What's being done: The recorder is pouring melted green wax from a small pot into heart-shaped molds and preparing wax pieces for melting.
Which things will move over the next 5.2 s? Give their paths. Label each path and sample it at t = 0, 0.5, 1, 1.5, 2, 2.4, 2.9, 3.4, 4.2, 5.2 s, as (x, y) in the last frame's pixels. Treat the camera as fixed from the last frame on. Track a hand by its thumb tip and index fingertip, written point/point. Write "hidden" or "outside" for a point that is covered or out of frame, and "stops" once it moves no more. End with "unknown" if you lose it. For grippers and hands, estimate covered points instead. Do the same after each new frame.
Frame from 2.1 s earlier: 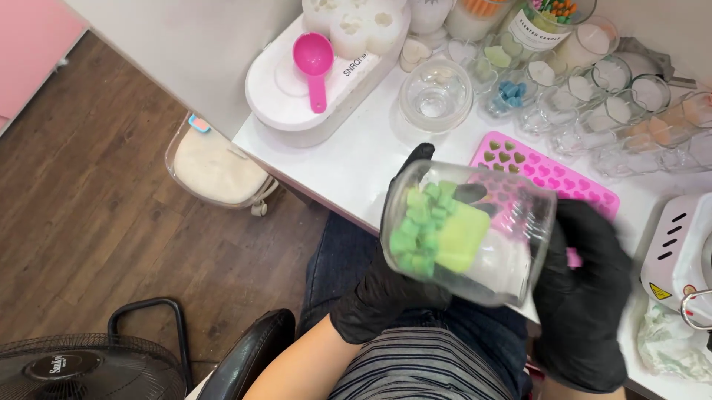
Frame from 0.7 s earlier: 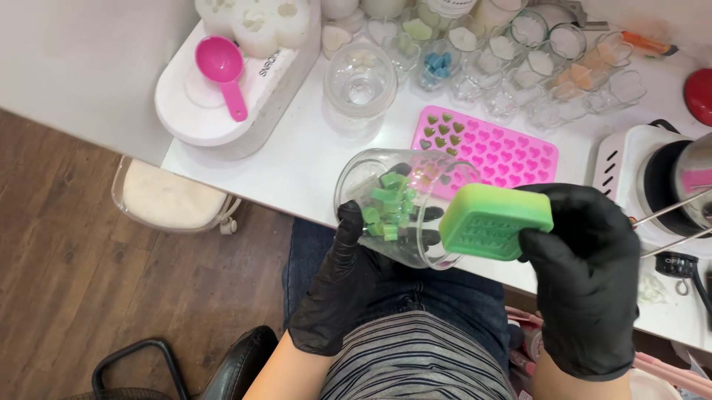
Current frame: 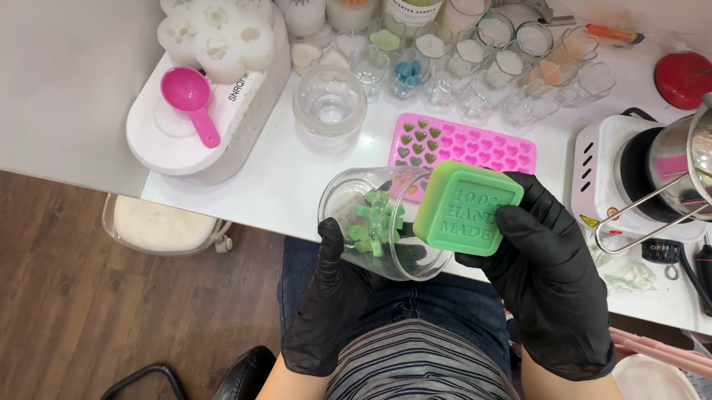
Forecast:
clear glass jar with green wax pieces: (386, 223) (396, 225) (399, 224) (418, 211) (436, 205) (423, 205) (415, 204) (423, 206) (376, 225) (293, 188)
square green wax block: (468, 208) (482, 213) (507, 206) (547, 204) (556, 208) (553, 215) (548, 208) (547, 210) (383, 229) (292, 195)
left hand: (327, 227)/(371, 211) (332, 230)/(374, 213) (335, 228)/(376, 213) (327, 220)/(376, 206) (325, 213)/(386, 198) (316, 210)/(381, 195) (307, 211)/(376, 194) (319, 218)/(374, 202) (319, 223)/(383, 207) (275, 238)/(350, 215)
right hand: (512, 211)/(494, 184) (487, 247)/(522, 207) (520, 235)/(545, 192) (607, 172)/(503, 157) (563, 184)/(503, 165) (548, 190)/(506, 174) (581, 170)/(503, 154) (590, 170)/(503, 138) (427, 274)/(432, 234) (339, 246)/(323, 201)

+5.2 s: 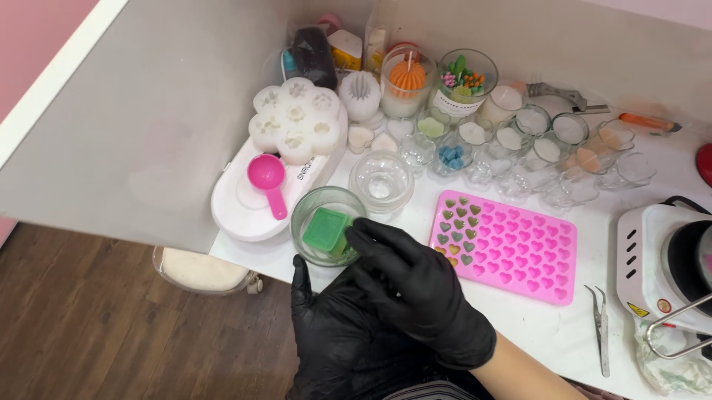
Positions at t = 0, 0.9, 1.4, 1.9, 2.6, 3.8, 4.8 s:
small round white ribbed silicone mold: (360, 94) (360, 94) (360, 94) (360, 94) (357, 107) (392, 263) hidden
left hand: (300, 266)/(370, 251) (428, 296)/(413, 318) (440, 294)/(422, 314) (443, 267)/(406, 278) (349, 124)/(340, 92) (395, 285)/(386, 258) (409, 279)/(409, 240)
right hand: (359, 279)/(350, 237) (484, 326)/(476, 301) unknown

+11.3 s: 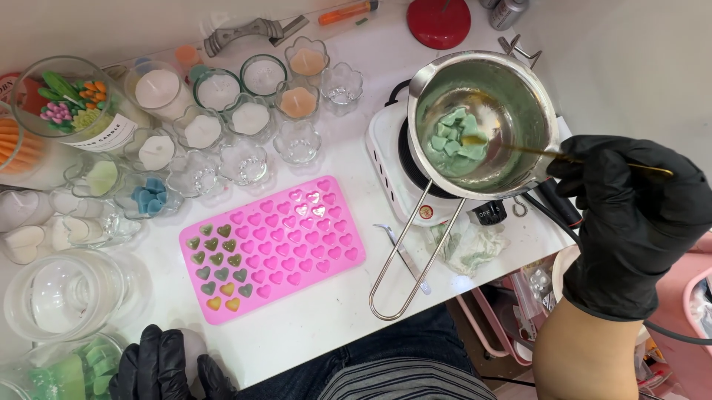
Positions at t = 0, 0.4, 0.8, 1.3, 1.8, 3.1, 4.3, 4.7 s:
long gold stirring spoon: (567, 157) (520, 152) (489, 143) stops
right hand: (603, 160)/(615, 155) (600, 162)/(603, 147) (520, 234)/(522, 242) (398, 259)/(400, 234) (341, 287)/(334, 272) (270, 339)/(298, 343) (263, 362)/(286, 358) (256, 361)/(281, 358)

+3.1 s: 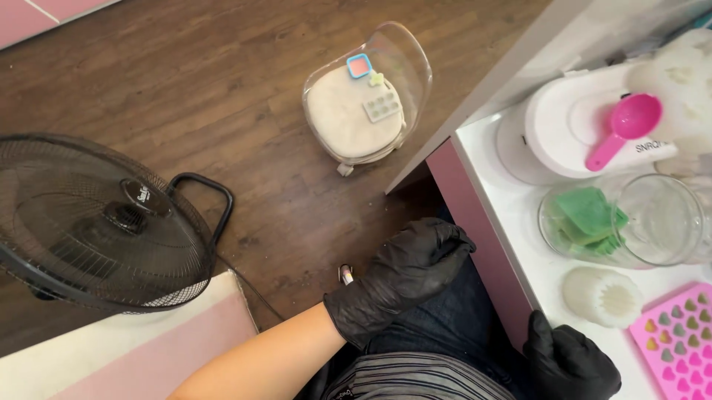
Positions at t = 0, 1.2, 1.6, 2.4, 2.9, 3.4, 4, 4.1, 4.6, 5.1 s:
left hand: (466, 249)/(465, 243) (457, 258)/(458, 251) (454, 251)/(453, 245) (521, 326)/(570, 327) (621, 381)/(660, 385) (633, 372)/(650, 360) (624, 369)/(644, 364) (621, 368)/(643, 364) (622, 369)/(642, 363) (612, 365)/(639, 363)
right hand: (536, 316)/(544, 345) (519, 314)/(531, 337) (517, 307)/(529, 332) outside (633, 373)/(679, 354) (627, 377)/(669, 353) (628, 374)/(678, 354) (631, 374)/(686, 356) (628, 371)/(677, 352) (629, 371)/(675, 354)

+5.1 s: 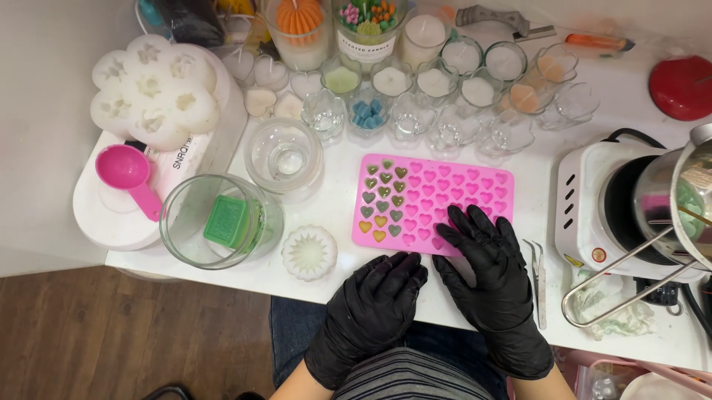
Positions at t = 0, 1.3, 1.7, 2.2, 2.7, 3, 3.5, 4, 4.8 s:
long gold stirring spoon: (696, 216) outside outside outside outside outside outside outside outside
left hand: (411, 285)/(417, 268) (431, 286)/(444, 271) (432, 286)/(444, 269) (431, 287)/(445, 270) (432, 285)/(446, 270) (432, 289)/(447, 270) (435, 289)/(453, 269) (433, 287)/(451, 267) (618, 309)/(634, 293)
right hand: (439, 261)/(440, 224) outside outside outside outside outside outside outside outside

